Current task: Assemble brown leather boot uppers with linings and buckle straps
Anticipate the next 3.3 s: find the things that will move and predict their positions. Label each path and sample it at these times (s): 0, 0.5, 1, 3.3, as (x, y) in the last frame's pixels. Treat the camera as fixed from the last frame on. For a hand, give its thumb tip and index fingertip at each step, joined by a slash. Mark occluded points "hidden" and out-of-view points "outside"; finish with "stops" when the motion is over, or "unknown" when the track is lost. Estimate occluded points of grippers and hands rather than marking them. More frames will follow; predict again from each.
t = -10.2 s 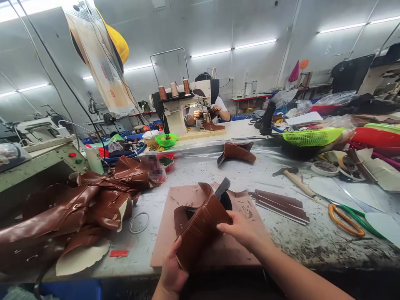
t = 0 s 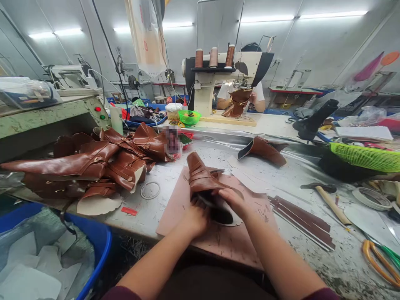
brown boot upper with black lining: (206, 187) (209, 187) (210, 186) (227, 187)
left hand: (210, 211)/(214, 198) (228, 240)/(225, 212) (235, 250)/(231, 216) (227, 219)/(227, 203)
right hand: (210, 199)/(206, 201) (244, 214)/(238, 208) (244, 208)/(252, 210) (238, 198)/(230, 198)

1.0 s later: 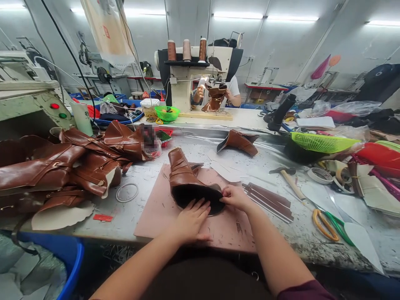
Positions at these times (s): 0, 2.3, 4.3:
brown boot upper with black lining: (189, 183) (205, 182) (207, 180)
left hand: (213, 240)/(210, 209) (206, 213)/(206, 197) (199, 221)/(208, 211)
right hand: (221, 200)/(227, 201) (215, 192)/(208, 192) unknown

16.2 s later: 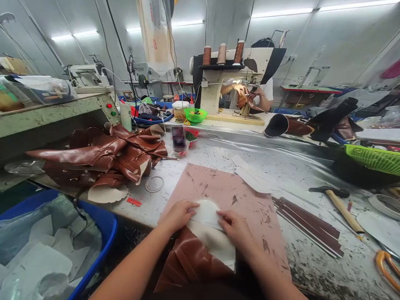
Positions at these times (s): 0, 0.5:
white toe stiffener piece: (207, 214) (200, 221)
right hand: (220, 220)/(215, 213) (207, 216)/(197, 209)

